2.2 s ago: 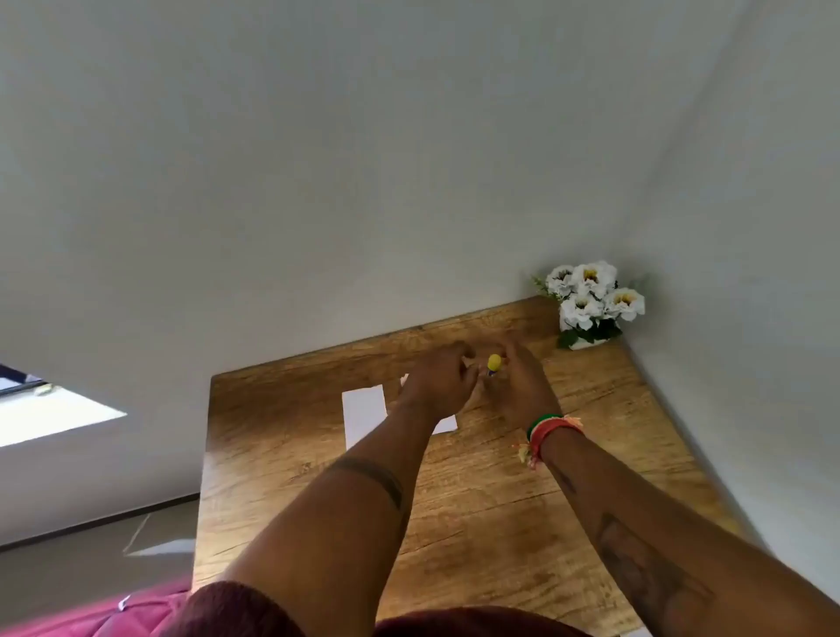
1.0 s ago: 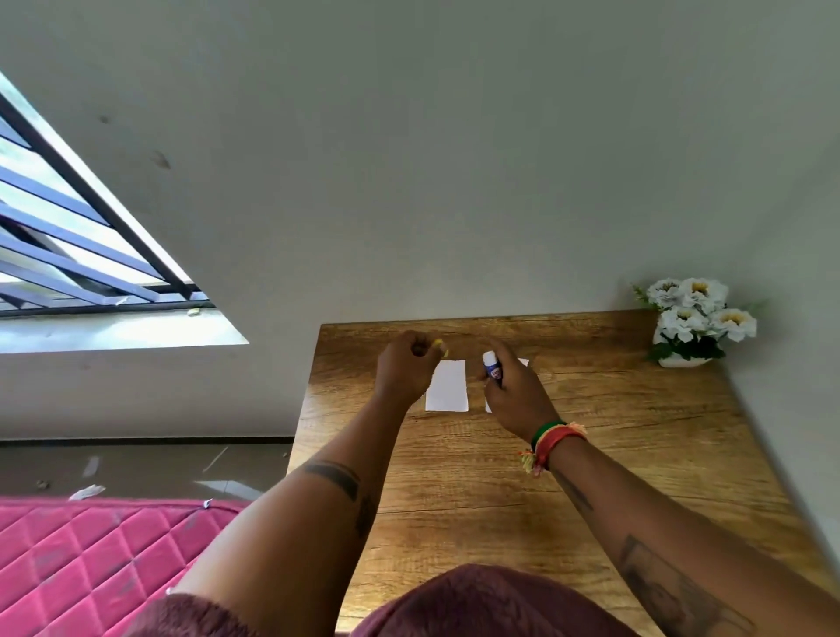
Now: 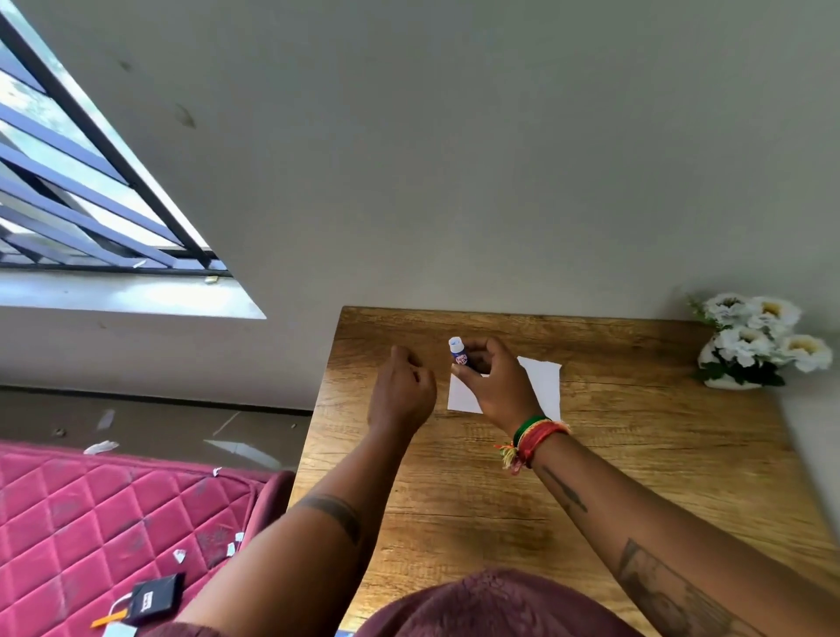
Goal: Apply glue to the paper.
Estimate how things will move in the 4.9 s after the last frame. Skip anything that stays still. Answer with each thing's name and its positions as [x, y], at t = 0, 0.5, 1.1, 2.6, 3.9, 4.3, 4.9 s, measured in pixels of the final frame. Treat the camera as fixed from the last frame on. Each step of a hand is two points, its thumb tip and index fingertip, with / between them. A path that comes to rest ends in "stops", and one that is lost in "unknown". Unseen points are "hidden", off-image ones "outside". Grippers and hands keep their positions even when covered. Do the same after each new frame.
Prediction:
blue glue stick: [458, 352] [517, 337] [510, 330] [510, 328] [512, 325] [506, 324] [516, 333]
left hand: [422, 370]/[422, 367] [530, 343]/[519, 333] [515, 329]/[506, 317] [515, 333]/[507, 317] [520, 327]/[511, 318] [514, 327]/[508, 319] [481, 357]/[485, 344]
right hand: [454, 366]/[462, 346] [506, 357]/[522, 347] [495, 358]/[509, 341] [517, 358]/[508, 339] [508, 354]/[513, 334] [509, 355]/[507, 341] [531, 348]/[525, 337]

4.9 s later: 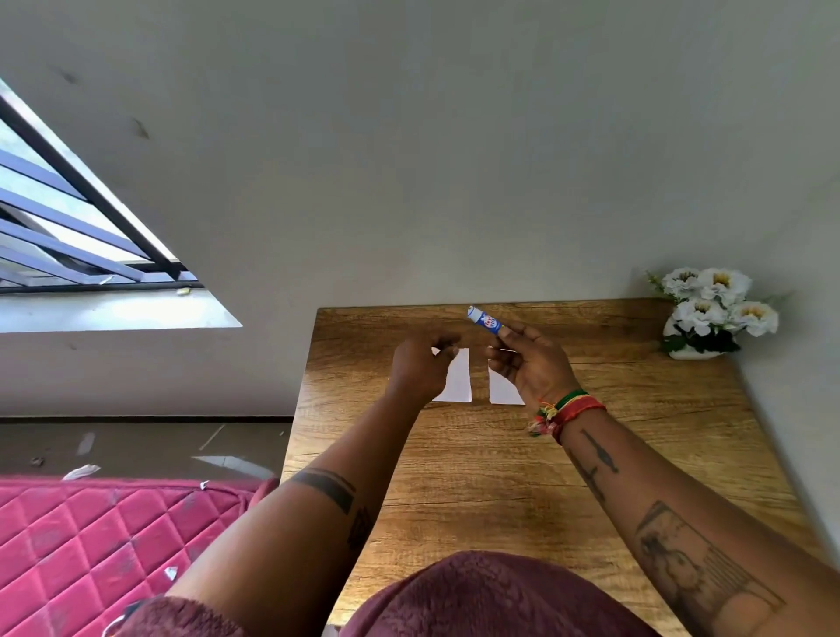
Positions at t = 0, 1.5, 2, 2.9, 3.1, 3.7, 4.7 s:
blue glue stick: [486, 320] [471, 361] [497, 345] [478, 346] [480, 355] [496, 346] [461, 344]
small white paper piece: [455, 380] [453, 366] [456, 360] [463, 369] [464, 368] [462, 376] [459, 382]
left hand: [455, 347]/[457, 334] [448, 381]/[450, 357] [439, 384]/[442, 365] [446, 383]/[454, 361] [446, 385]/[453, 362] [448, 386]/[445, 372] [450, 382]/[445, 365]
right hand: [501, 334]/[495, 324] [468, 367]/[467, 360] [495, 351]/[491, 348] [473, 350]/[480, 349] [476, 361]/[481, 359] [494, 352]/[495, 351] [458, 349]/[463, 346]

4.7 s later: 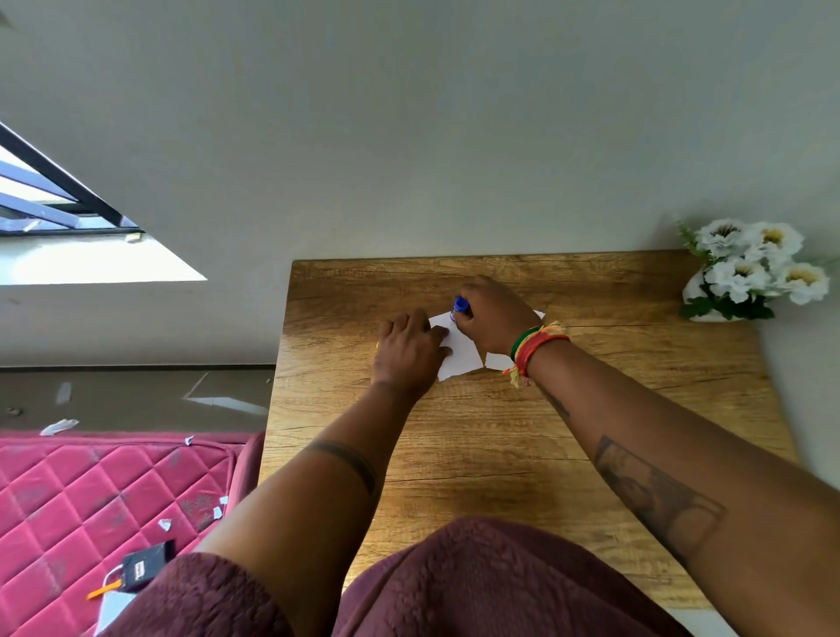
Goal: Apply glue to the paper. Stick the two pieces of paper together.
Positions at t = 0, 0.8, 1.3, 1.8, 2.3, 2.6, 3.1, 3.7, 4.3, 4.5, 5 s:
blue glue stick: [459, 307] [485, 336] [469, 349] [472, 325] [453, 333] [476, 323] [485, 311] [477, 308] [486, 311] stops
small white paper piece: [455, 348] [455, 352] [451, 354] [449, 351] [438, 355] [445, 353] [460, 363] [459, 386] stops
left hand: [446, 349]/[440, 329] [446, 349]/[432, 331] [447, 350]/[423, 330] [437, 348]/[426, 339] [417, 355]/[427, 329] [424, 357]/[428, 330] [436, 333]/[432, 327] [480, 312]/[472, 300] [488, 313]/[483, 299] [482, 314]/[480, 296] [480, 315]/[480, 297]
right hand: [456, 314]/[461, 309] [477, 342]/[485, 338] [466, 355]/[464, 345] [470, 329]/[470, 322] [451, 337]/[446, 324] [473, 334]/[476, 332] [496, 330]/[494, 313] [483, 330]/[480, 308] [478, 340]/[481, 315] [487, 336]/[481, 318] [477, 342]/[487, 327]

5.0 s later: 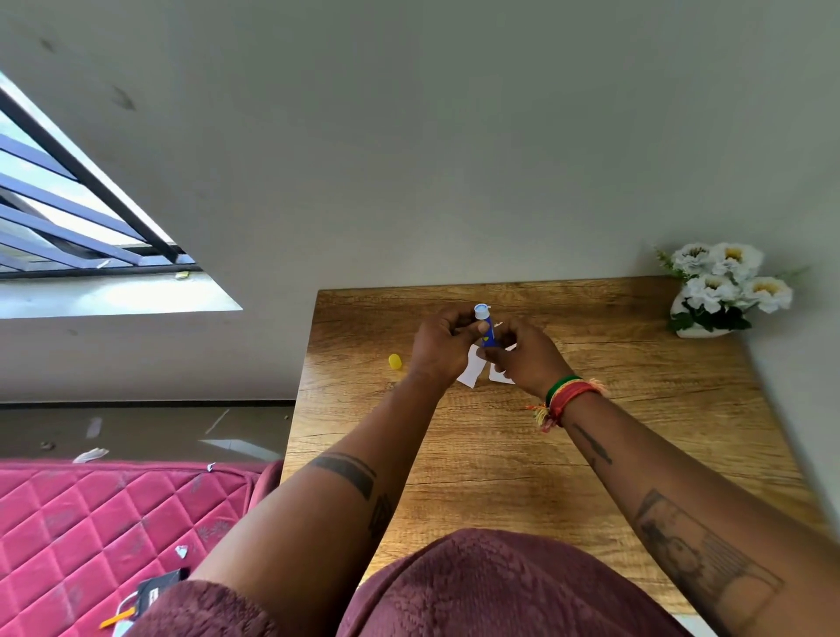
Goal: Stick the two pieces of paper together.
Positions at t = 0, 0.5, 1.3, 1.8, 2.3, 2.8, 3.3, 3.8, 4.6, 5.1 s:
blue glue stick: [486, 324] [484, 326] [374, 332] [373, 336] stops
small white paper piece: [471, 368] [471, 368] [471, 368] [471, 368] [471, 368] [471, 368] [471, 368] [430, 335] [406, 337] hidden
larger torn white paper piece: [501, 372] [501, 372] [501, 372] [501, 372] [501, 372] [513, 351] [517, 348] [466, 348] [442, 358] [440, 361]
left hand: [480, 325]/[480, 311] [478, 326]/[479, 311] [378, 338]/[373, 327] [377, 343]/[369, 329] [374, 356]/[359, 346] [479, 350]/[482, 352] [492, 351]/[490, 348] [432, 356]/[437, 368] [418, 374]/[417, 365] [417, 369]/[415, 360]
right hand: [479, 350]/[487, 338] [477, 351]/[481, 329] [475, 346]/[469, 341] [477, 340]/[468, 336] [488, 344]/[478, 341] [531, 347]/[531, 341] [535, 342]/[541, 346] [479, 331]/[475, 329] [452, 340]/[449, 340] [449, 348]/[452, 335]

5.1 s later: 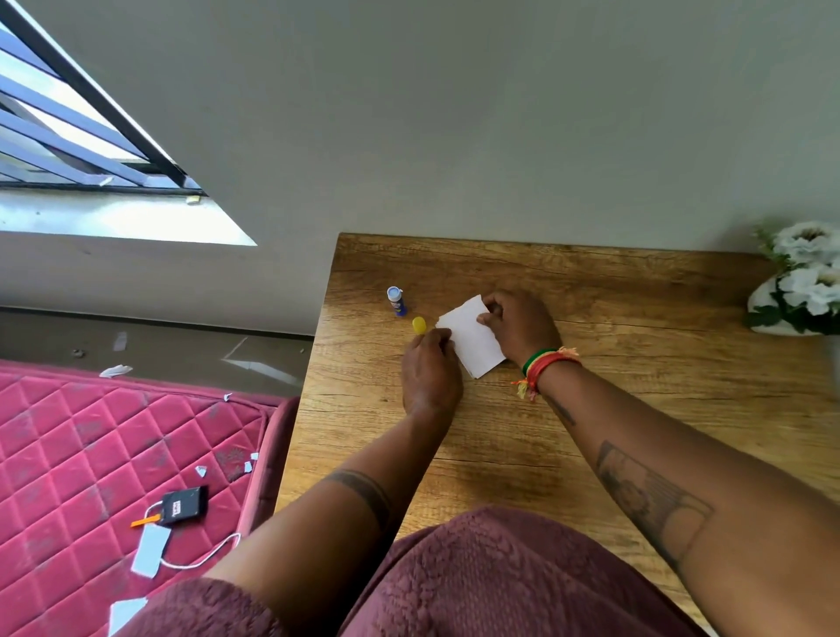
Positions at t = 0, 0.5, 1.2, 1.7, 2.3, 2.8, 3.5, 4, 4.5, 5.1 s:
larger torn white paper piece: [472, 336] [473, 336] [477, 336] [472, 334] [479, 341] [484, 347] [488, 350] [490, 347] [487, 341] [493, 341]
left hand: [444, 338]/[442, 326] [462, 343]/[453, 318] [469, 358]/[446, 309] [461, 364]/[445, 310] [461, 383]/[466, 332] [461, 387]/[466, 331] [461, 407]/[475, 354] [475, 386]/[475, 361] [485, 355]/[476, 350] [475, 360]/[477, 311]
right hand: [481, 316]/[485, 301] [485, 330]/[476, 305] [494, 346]/[476, 306] [473, 385]/[469, 321] [475, 381]/[477, 325] [479, 394]/[489, 341] [489, 404]/[503, 353] [503, 385]/[504, 355] [503, 355]/[502, 316] [502, 355]/[493, 301]

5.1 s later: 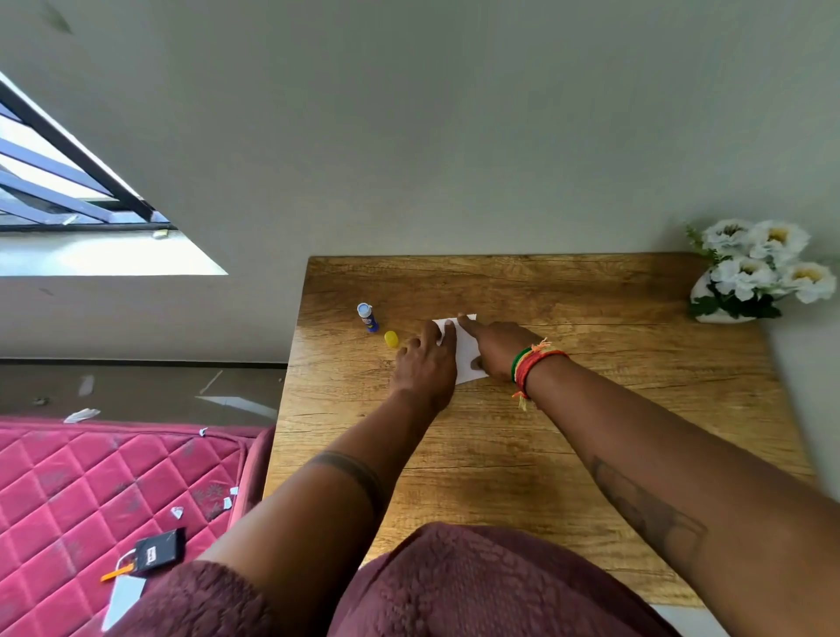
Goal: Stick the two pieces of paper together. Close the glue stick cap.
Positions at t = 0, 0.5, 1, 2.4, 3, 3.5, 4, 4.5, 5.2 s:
blue glue stick: [367, 317] [367, 317] [367, 317] [367, 317] [367, 317] [367, 317] [374, 316] [398, 284] [435, 297]
yellow glue cap: [391, 339] [391, 339] [391, 339] [391, 339] [391, 339] [390, 338] [399, 305] [416, 258] [446, 278]
larger torn white paper piece: [462, 348] [459, 347] [459, 348] [460, 340] [524, 294] [527, 304] stops
left hand: [447, 369]/[446, 322] [442, 376]/[425, 320] [441, 371]/[425, 318] [445, 365]/[425, 316] [460, 342]/[456, 347] [352, 340]/[339, 336] [375, 322]/[370, 308] [401, 295]/[400, 289] [438, 296]/[432, 295]
right hand: [473, 362]/[460, 311] [472, 361]/[464, 310] [474, 363]/[473, 316] [472, 369]/[461, 333] [506, 320]/[506, 304] [378, 354]/[391, 333] [395, 308]/[394, 298] [421, 265]/[412, 246] [456, 284]/[443, 260]

